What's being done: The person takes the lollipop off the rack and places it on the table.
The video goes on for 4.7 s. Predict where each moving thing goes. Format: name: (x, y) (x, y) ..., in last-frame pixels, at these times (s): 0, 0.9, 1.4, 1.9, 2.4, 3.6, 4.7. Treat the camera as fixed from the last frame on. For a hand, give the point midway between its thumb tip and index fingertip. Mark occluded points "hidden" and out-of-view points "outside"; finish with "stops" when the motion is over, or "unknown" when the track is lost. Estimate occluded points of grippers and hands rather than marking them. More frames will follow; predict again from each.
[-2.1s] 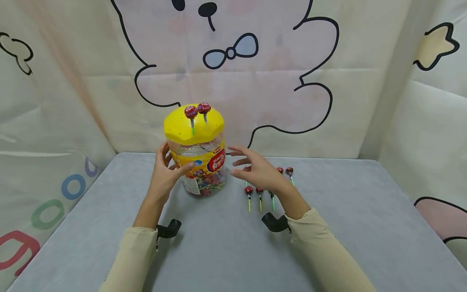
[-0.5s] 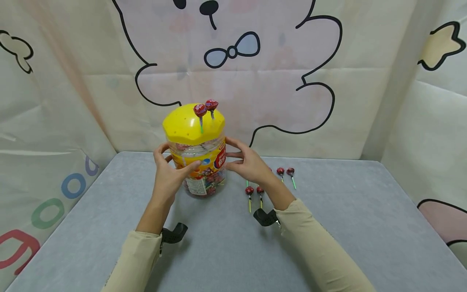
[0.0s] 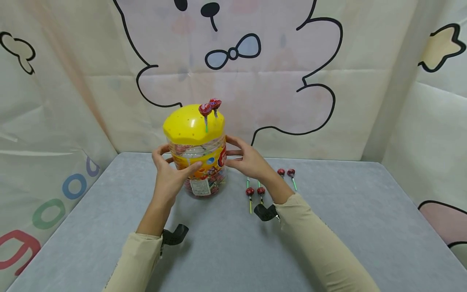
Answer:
red lollipop with yellow stick: (215, 106) (215, 106) (217, 105) (220, 101) (250, 121) (277, 160) (289, 176)
right hand: (226, 148) (218, 107) (218, 106) (221, 102) (249, 122) (277, 161) (289, 177)

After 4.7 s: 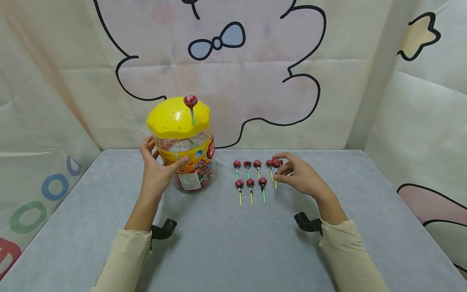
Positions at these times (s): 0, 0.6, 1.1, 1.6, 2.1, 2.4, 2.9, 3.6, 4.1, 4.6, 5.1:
red lollipop with yellow stick: (276, 167) (274, 176) (274, 182) (274, 186) stops
red lollipop with green stick: (190, 105) (190, 105) (190, 105) (190, 105) (190, 105) (190, 105) (190, 105) (190, 105) (190, 105) (190, 105) (197, 97)
right hand: (277, 168) (276, 178) (276, 183) (276, 186) (277, 183) (277, 181) (226, 157) (215, 146) (216, 135) (204, 103) (201, 100)

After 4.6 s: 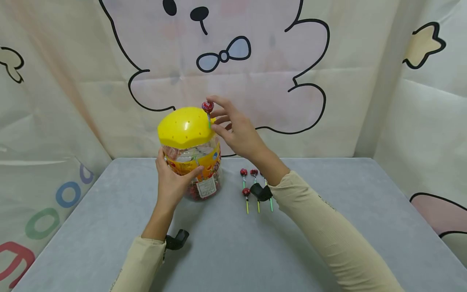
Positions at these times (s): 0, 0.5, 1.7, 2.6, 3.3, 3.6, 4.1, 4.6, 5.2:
red lollipop with green stick: (208, 109) (206, 109) (221, 119) (240, 137) (255, 145) (269, 150) (280, 157) (290, 168) (296, 187)
right hand: (212, 113) (208, 110) (220, 123) (239, 136) (255, 147) (269, 152) (279, 161) (291, 171) (297, 189)

